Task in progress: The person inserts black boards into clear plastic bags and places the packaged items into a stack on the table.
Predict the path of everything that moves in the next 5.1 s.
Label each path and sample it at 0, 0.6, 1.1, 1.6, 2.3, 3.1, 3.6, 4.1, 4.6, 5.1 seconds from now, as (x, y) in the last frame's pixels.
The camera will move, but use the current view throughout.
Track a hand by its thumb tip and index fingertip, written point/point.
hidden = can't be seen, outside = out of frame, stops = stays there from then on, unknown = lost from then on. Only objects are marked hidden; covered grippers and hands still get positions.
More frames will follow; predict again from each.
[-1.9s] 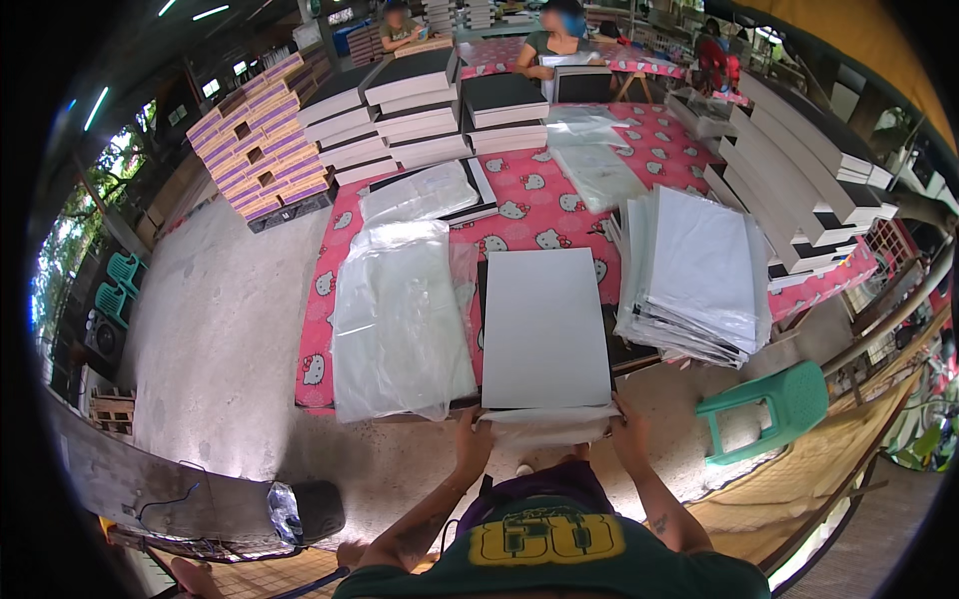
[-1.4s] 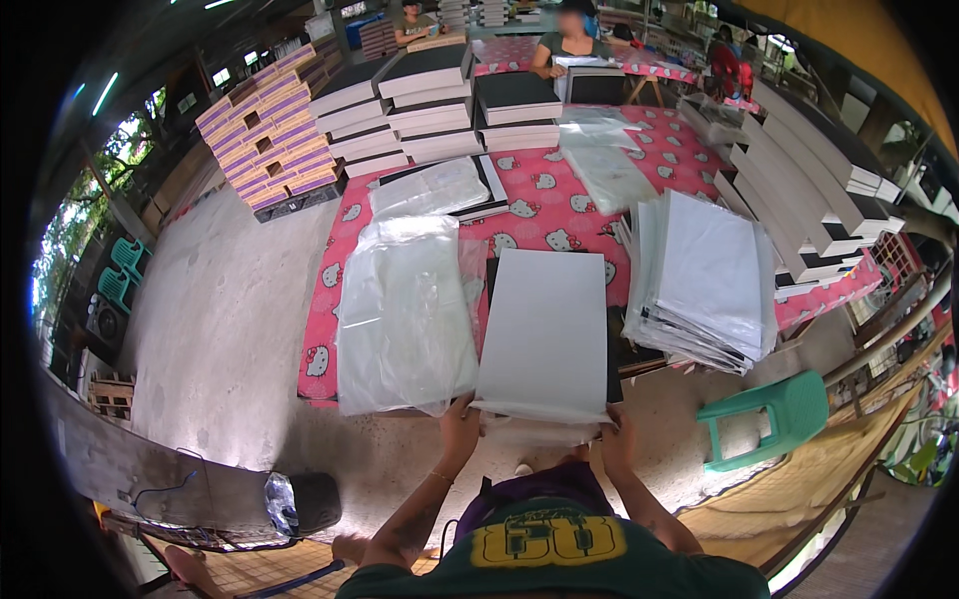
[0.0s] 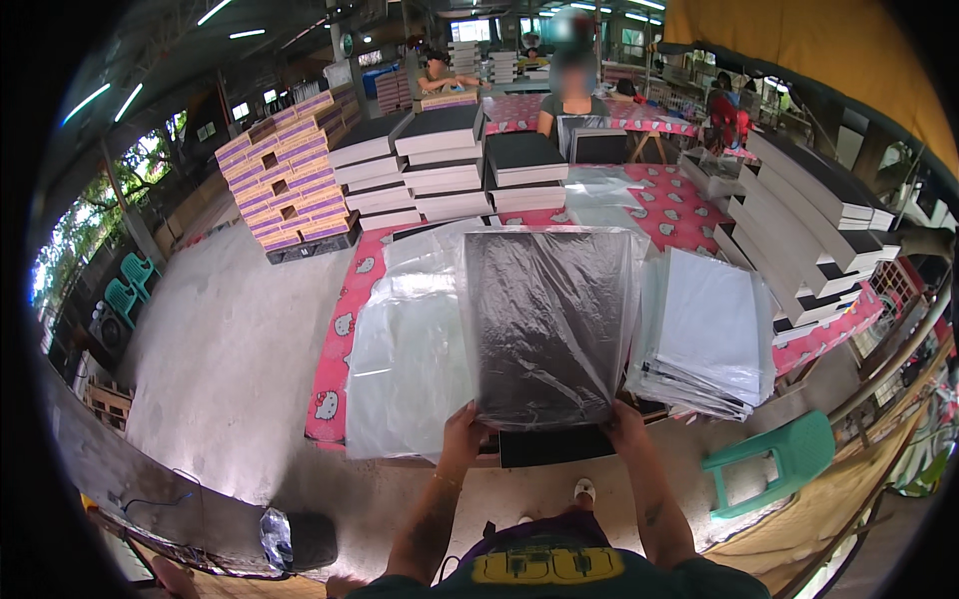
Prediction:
black and white board: (545, 326) (698, 296) (714, 331) stops
clear plastic bag: (548, 323) (695, 289) (715, 317) stops
black and white board: (554, 448) (554, 448) (554, 448) (554, 448) (554, 448) (554, 448) (554, 448) (554, 448) (554, 448) (556, 390)
clear plastic bag: (408, 364) (408, 364) (462, 403) (546, 424) (525, 419) (542, 431) (573, 436) (546, 450) (555, 456) (559, 477)
left hand: (479, 406)/(489, 401) (454, 416)/(447, 402) (487, 394)/(478, 397) (521, 408)/(510, 417) (466, 393)/(459, 402) (463, 383)/(485, 376) (560, 447)/(564, 416) (455, 419)/(475, 424) (470, 448)/(476, 440) (494, 474)/(491, 456)
right hand: (615, 399)/(607, 396) (736, 377)/(744, 369) (604, 419)/(612, 399) (557, 441)/(546, 436) (604, 410)/(602, 412) (604, 451)/(597, 450) (558, 467)/(554, 455) (643, 440)/(616, 424) (640, 454)/(625, 451) (621, 468)/(626, 448)

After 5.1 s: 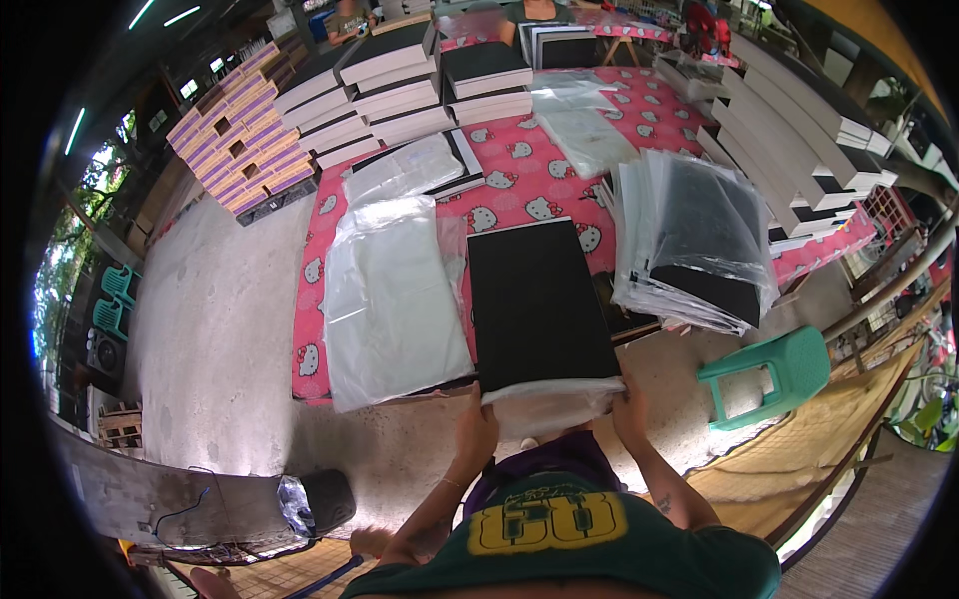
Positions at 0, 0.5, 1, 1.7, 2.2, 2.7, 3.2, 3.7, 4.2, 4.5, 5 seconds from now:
black and white board: (541, 307) (580, 378) (536, 274) (707, 178) (705, 229) stops
clear plastic bag: (551, 406) (544, 397) (530, 259) (707, 174) (706, 226) stops
clear plastic bag: (393, 302) (393, 302) (393, 302) (393, 302) (389, 309) (500, 361) (525, 357) (569, 374) (550, 390) (573, 412) (578, 396)
left hand: (486, 406)/(481, 386) (390, 392)/(399, 346) (460, 341)/(465, 329) (447, 347)/(439, 333) (380, 334)/(379, 335) (491, 345)/(487, 345) (482, 367)/(492, 352) (502, 405)/(524, 389) (434, 387)/(437, 383) (498, 385)/(500, 392) (457, 355)/(478, 360)
right hand: (618, 387)/(621, 366) (708, 380)/(676, 334) (609, 336)/(604, 328) (755, 224)/(761, 218) (671, 271)/(679, 258) (520, 357)/(517, 350) (573, 342)/(563, 329) (593, 346)/(592, 332) (615, 374)/(624, 373) (615, 398)/(594, 379) (629, 404)/(601, 394)

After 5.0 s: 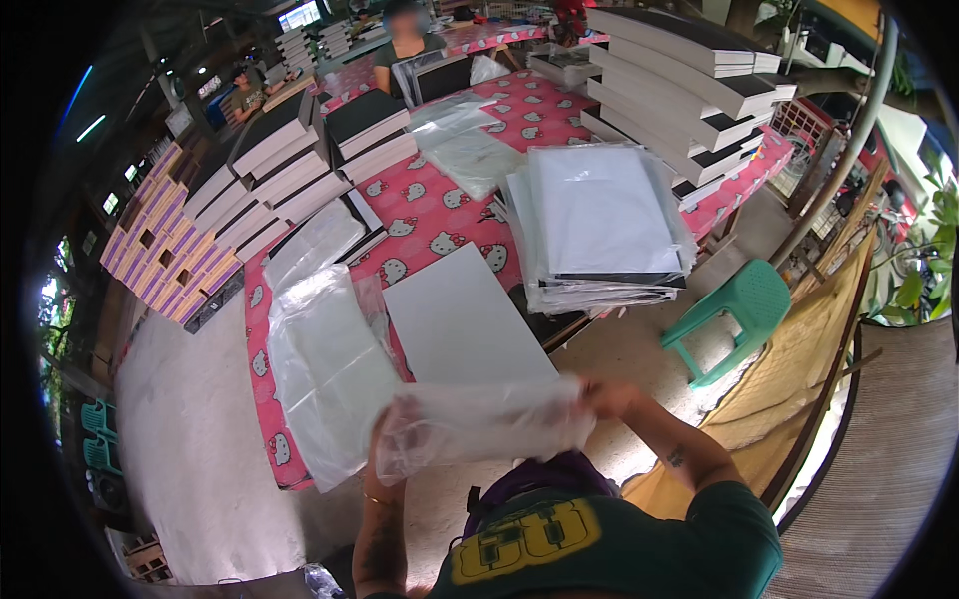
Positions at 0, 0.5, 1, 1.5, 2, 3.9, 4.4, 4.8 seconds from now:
black and white board: (465, 322) (465, 322) (452, 358) (395, 325) (426, 296) (589, 209) stops
clear plastic bag: (482, 422) (501, 429) (504, 432) (411, 327) (435, 293) (589, 205) stops
clear plastic bag: (330, 371) (330, 371) (330, 371) (330, 371) (330, 371) (424, 368) (442, 389) (432, 404)
left hand: (391, 410)/(413, 408) (442, 445)/(437, 430) (448, 451)/(433, 431) (331, 389)/(328, 363) (405, 390)/(406, 384) (453, 389)/(450, 388) (398, 388)/(400, 389) (375, 396)/(343, 369)
right hand: (566, 406)/(539, 405) (573, 398)/(561, 382) (580, 390)/(575, 371) (539, 306)/(523, 294) (518, 324)/(520, 308) (488, 392)/(481, 388) (483, 402)/(483, 389) (506, 407)/(499, 402)

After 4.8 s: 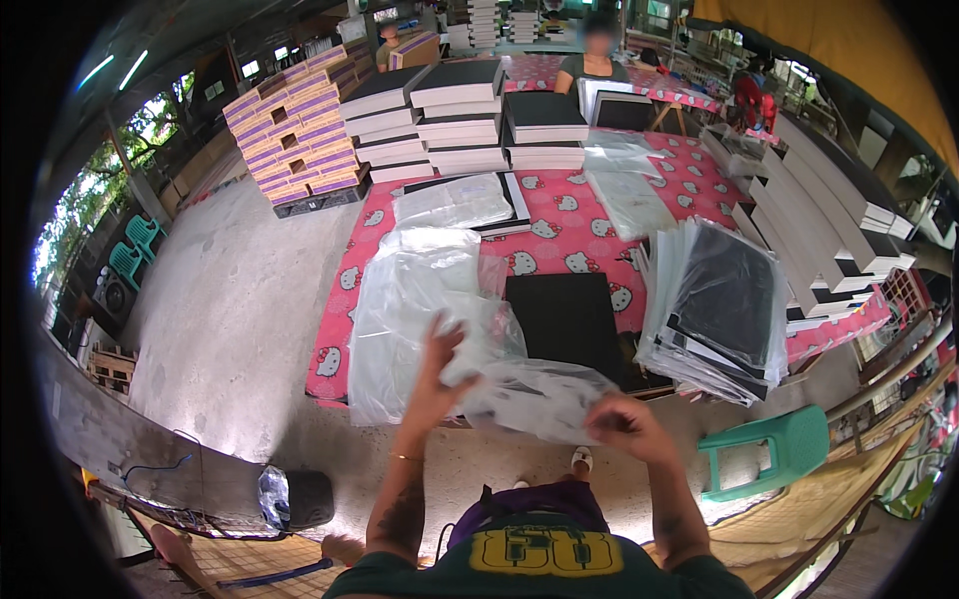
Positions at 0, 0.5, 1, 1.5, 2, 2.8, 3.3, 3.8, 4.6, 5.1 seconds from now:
black and white board: (563, 322) (563, 322) (563, 322) (563, 322) (565, 356) (578, 377) (555, 319) (711, 284) (726, 308) (726, 308)
clear plastic bag: (536, 398) (562, 386) (554, 422) (558, 423) (561, 456) (576, 379) (554, 315) (712, 281) (726, 305) (726, 305)
clear plastic bag: (420, 326) (420, 326) (420, 326) (420, 326) (420, 326) (420, 326) (420, 326) (440, 331) (547, 370) (575, 371)
left hand: (479, 366)/(462, 327) (503, 396)/(491, 377) (493, 385)/(508, 388) (499, 424)/(507, 414) (498, 455)/(501, 440) (432, 357)/(449, 327) (483, 386)/(486, 382) (501, 378)/(496, 365) (521, 364)/(511, 375) (562, 392)/(551, 374)
right hand: (598, 430)/(596, 423) (645, 408)/(658, 394) (622, 451)/(612, 446) (650, 437)/(633, 421) (632, 451)/(635, 424) (713, 379)/(703, 345) (608, 387)/(609, 381) (748, 353)/(754, 347) (621, 362)/(615, 355) (576, 374)/(574, 365)

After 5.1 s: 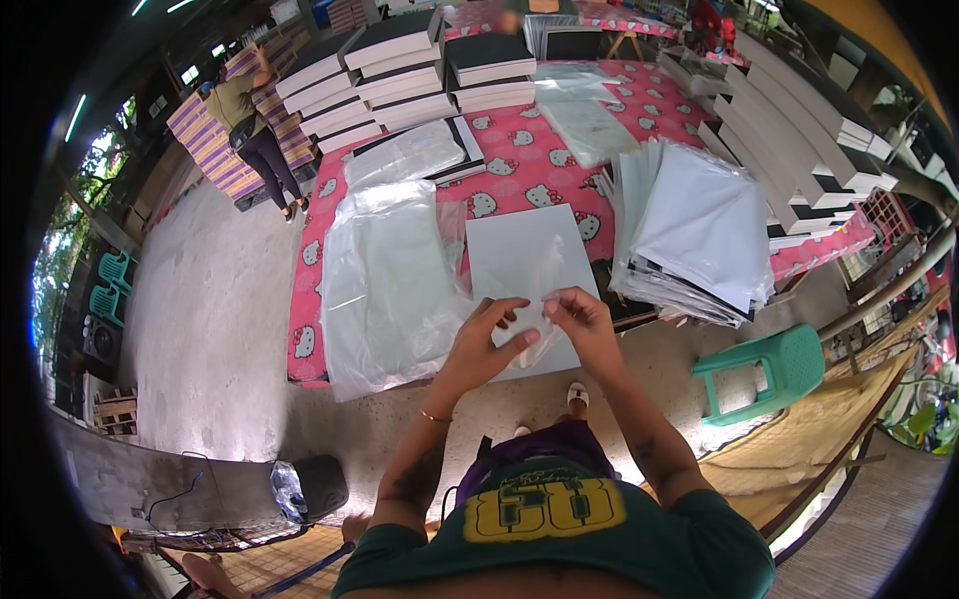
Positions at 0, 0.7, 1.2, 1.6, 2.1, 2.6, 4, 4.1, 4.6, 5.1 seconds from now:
black and white board: (530, 277) (530, 277) (530, 277) (530, 277) (530, 277) (530, 277) (510, 216) (542, 211) (703, 217) (705, 224)
clear plastic bag: (532, 307) (545, 342) (577, 331) (575, 362) (576, 357) (546, 398) (510, 221) (542, 211) (704, 210) (705, 214)
clear plastic bag: (390, 288) (390, 288) (390, 288) (390, 288) (390, 288) (390, 288) (390, 288) (390, 288) (395, 284) (446, 320)
left hand: (535, 331)/(521, 313) (475, 358)/(479, 341) (480, 338)/(474, 322) (476, 345)/(491, 351) (478, 363)/(494, 364) (475, 396)/(477, 377) (454, 317)/(452, 314) (476, 302)/(480, 300) (416, 355)/(411, 349) (491, 321)/(488, 312)
right hand: (548, 310)/(546, 301) (600, 327)/(592, 304) (640, 341)/(644, 325) (627, 361)/(619, 376) (660, 337)/(640, 328) (616, 402)/(605, 378) (581, 306)/(592, 293) (612, 291)/(614, 278) (746, 276)/(752, 273) (497, 344)/(481, 344)

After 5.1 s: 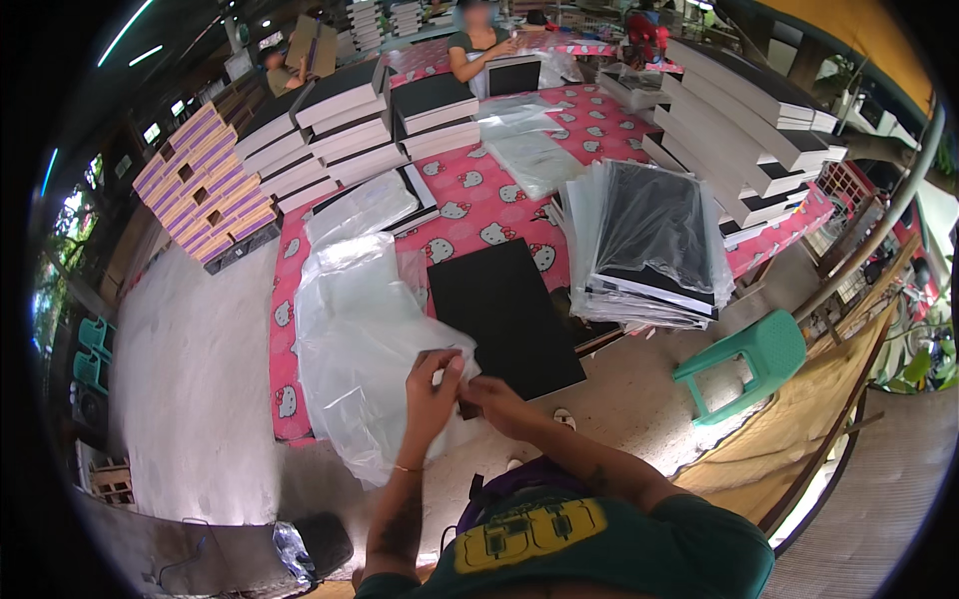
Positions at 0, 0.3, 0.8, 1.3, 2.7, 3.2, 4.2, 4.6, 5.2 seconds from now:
clear plastic bag: (408, 367) (483, 332) (488, 328) (481, 339) (513, 335) (498, 347) (486, 364) (450, 384) (467, 381)
left hand: (457, 363)/(454, 354) (432, 390)/(408, 377) (456, 301)/(454, 304) (478, 322)/(474, 323) (509, 333)/(500, 333) (449, 338)/(439, 323) (484, 362)/(477, 358) (465, 351)/(450, 345) (471, 357)/(465, 356)
right hand: (467, 384)/(453, 385) (586, 301)/(580, 296) (560, 328)/(560, 318) (535, 346)/(528, 337) (522, 342)/(522, 329) (542, 331)/(551, 308) (513, 361)/(510, 348) (511, 366)/(502, 349) (512, 377)/(510, 365)

